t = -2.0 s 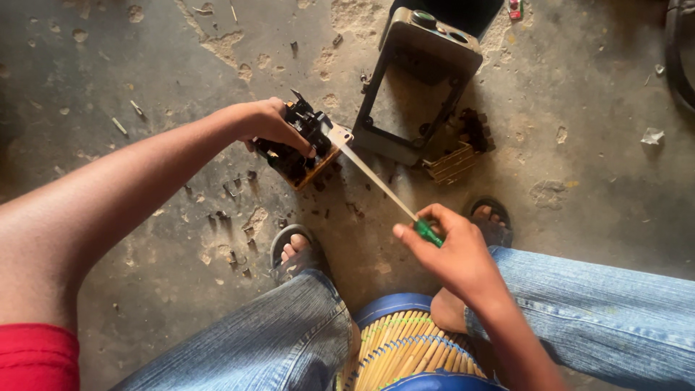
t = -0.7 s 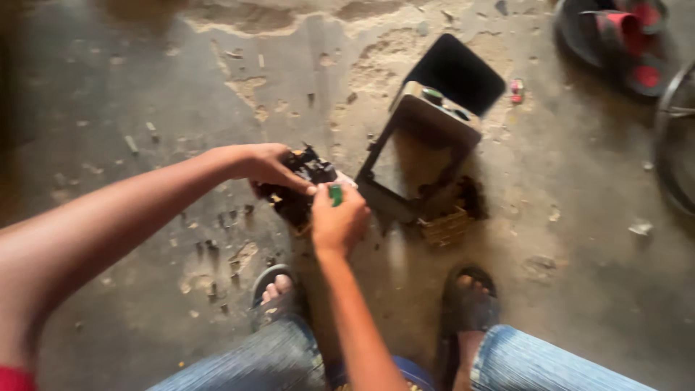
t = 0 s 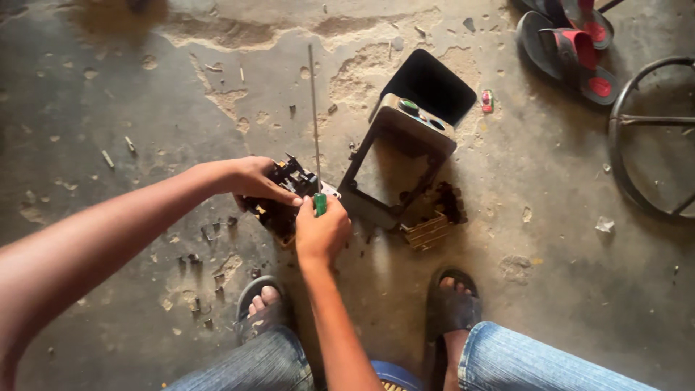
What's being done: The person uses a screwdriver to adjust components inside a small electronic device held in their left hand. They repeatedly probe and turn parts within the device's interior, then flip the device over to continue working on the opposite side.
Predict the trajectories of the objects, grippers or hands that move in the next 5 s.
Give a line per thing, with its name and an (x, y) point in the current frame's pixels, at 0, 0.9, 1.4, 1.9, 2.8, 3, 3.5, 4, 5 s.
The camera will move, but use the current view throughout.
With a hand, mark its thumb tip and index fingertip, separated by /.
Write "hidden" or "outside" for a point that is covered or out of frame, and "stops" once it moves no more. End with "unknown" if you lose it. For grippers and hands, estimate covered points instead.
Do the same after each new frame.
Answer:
long screwdriver with green handle: (316, 133) (322, 148) (315, 139) (320, 147) (319, 152) (323, 146) (334, 157) (361, 276) (346, 270)
black electrical switch assembly on metal base plate: (285, 200) (292, 201) (289, 202) (290, 201) (291, 201) (290, 202) (293, 199) (298, 189) (296, 186)
left hand: (297, 203)/(286, 197) (304, 202)/(293, 196) (303, 203)/(290, 199) (304, 203)/(293, 195) (303, 206)/(290, 201) (302, 205)/(293, 196) (303, 203)/(292, 196) (303, 188)/(284, 176) (305, 184)/(285, 175)
right hand: (307, 198)/(315, 203) (314, 195)/(318, 208) (313, 191)/(321, 194) (313, 196)/(318, 204) (314, 196)/(321, 203) (314, 201)/(320, 198) (329, 202)/(337, 205) (378, 309)/(380, 311) (365, 309)/(360, 314)

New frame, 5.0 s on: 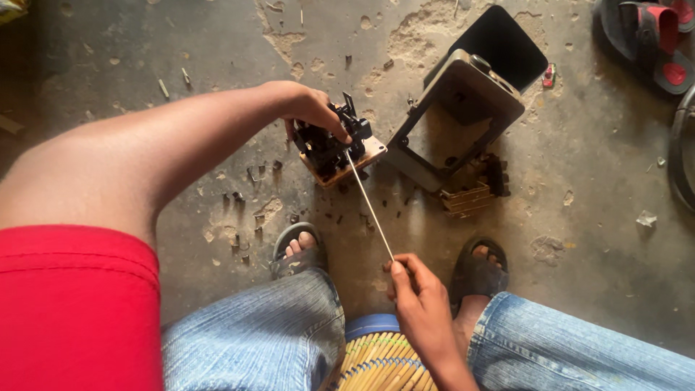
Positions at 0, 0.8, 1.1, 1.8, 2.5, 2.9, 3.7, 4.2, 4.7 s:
long screwdriver with green handle: (379, 228) (378, 231) (387, 228) (408, 211) (400, 216) stops
right hand: (395, 266)/(388, 271) (389, 273)/(396, 253) (400, 259)/(398, 238) (438, 252)/(435, 220) (420, 252)/(440, 248) (422, 254)/(439, 245) (425, 257)/(436, 249) (424, 259)/(437, 251) (422, 259)/(435, 246)

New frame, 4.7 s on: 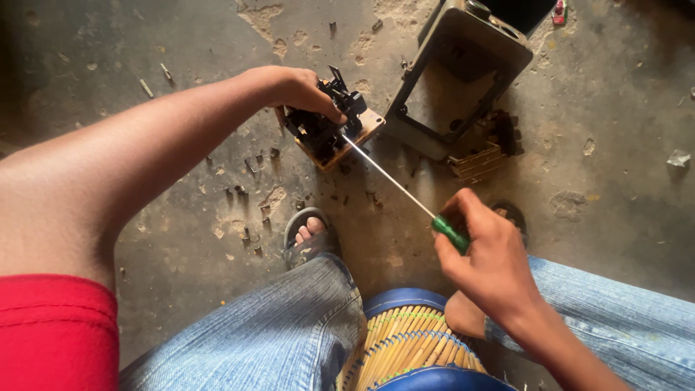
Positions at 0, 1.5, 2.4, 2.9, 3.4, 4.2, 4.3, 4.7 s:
left hand: (339, 122)/(317, 114) (341, 126)/(315, 117) (340, 125)/(318, 119) (340, 126)/(316, 123) (340, 118)/(319, 116) (341, 121)/(315, 112) (341, 118)/(309, 97) (339, 117)/(309, 100)
right hand: (435, 232)/(447, 217) (431, 230)/(447, 229) (421, 229)/(440, 217) (424, 234)/(443, 218) (421, 237)/(437, 218) (430, 225)/(437, 223) (429, 227)/(442, 213) (434, 225)/(442, 200)

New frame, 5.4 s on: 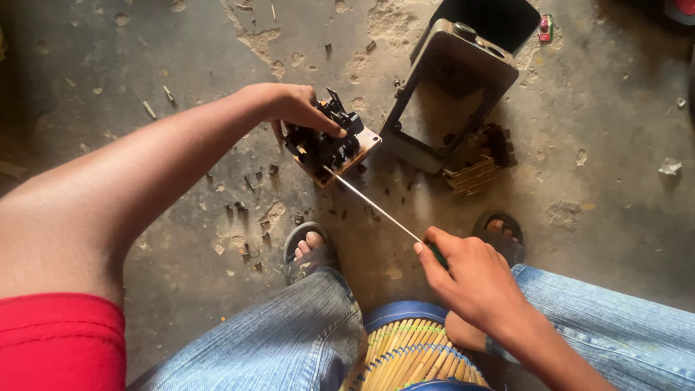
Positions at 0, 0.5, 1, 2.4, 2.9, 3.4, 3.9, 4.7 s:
long screwdriver with green handle: (390, 217) (390, 217) (389, 217) (386, 221) (375, 227) (389, 214) (391, 223) (386, 224)
left hand: (340, 136)/(309, 125) (340, 134)/(310, 130) (340, 134)/(309, 129) (341, 143)/(307, 122) (339, 137)/(304, 107) stops
right hand: (420, 248)/(427, 249) (419, 247)/(425, 252) (417, 247)/(421, 254) (418, 244)/(410, 263) (402, 257)/(397, 243) (433, 251)/(416, 221) (424, 249)/(412, 229) (428, 267)/(412, 233)

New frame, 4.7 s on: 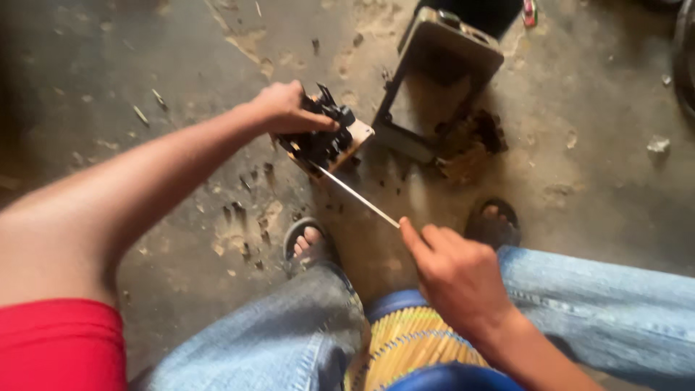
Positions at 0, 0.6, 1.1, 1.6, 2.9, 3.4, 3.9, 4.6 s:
long screwdriver with green handle: (382, 215) (373, 218) (368, 222) (381, 231) (362, 240) (367, 240) (365, 240) (376, 228)
left hand: (331, 130)/(294, 101) (327, 129)/(292, 103) (323, 130)/(287, 107) (323, 130)/(288, 106) (326, 129)/(288, 105) (325, 129)/(289, 105) (325, 132)/(286, 103) (318, 135)/(280, 115)
right hand: (426, 255)/(408, 223) (402, 262)/(391, 234) (407, 267)/(385, 231) (408, 259)/(414, 256) (389, 271)/(372, 270) (391, 278)/(391, 263) (385, 268)/(378, 244) (397, 252)/(391, 228)

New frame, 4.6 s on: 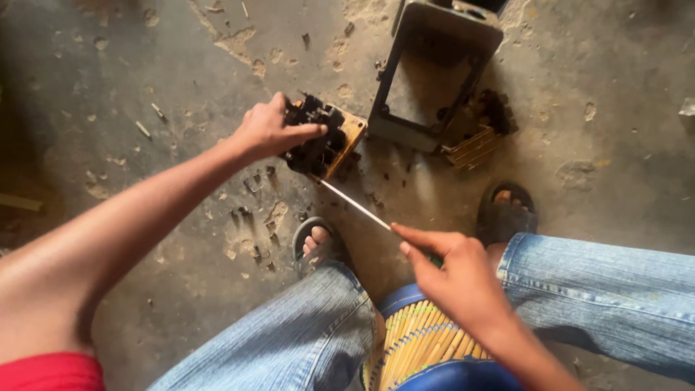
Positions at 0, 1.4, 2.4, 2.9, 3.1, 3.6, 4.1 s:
long screwdriver with green handle: (382, 224) (377, 210) (384, 206) (382, 201) (383, 199) (383, 209) (380, 204)
left hand: (320, 131)/(281, 114) (325, 119)/(286, 107) stops
right hand: (405, 247)/(398, 222) (404, 258)/(384, 213) (407, 219)/(406, 225) (411, 204)/(406, 225) (414, 234)/(406, 220) (403, 223)/(390, 218) (415, 232)/(411, 217)

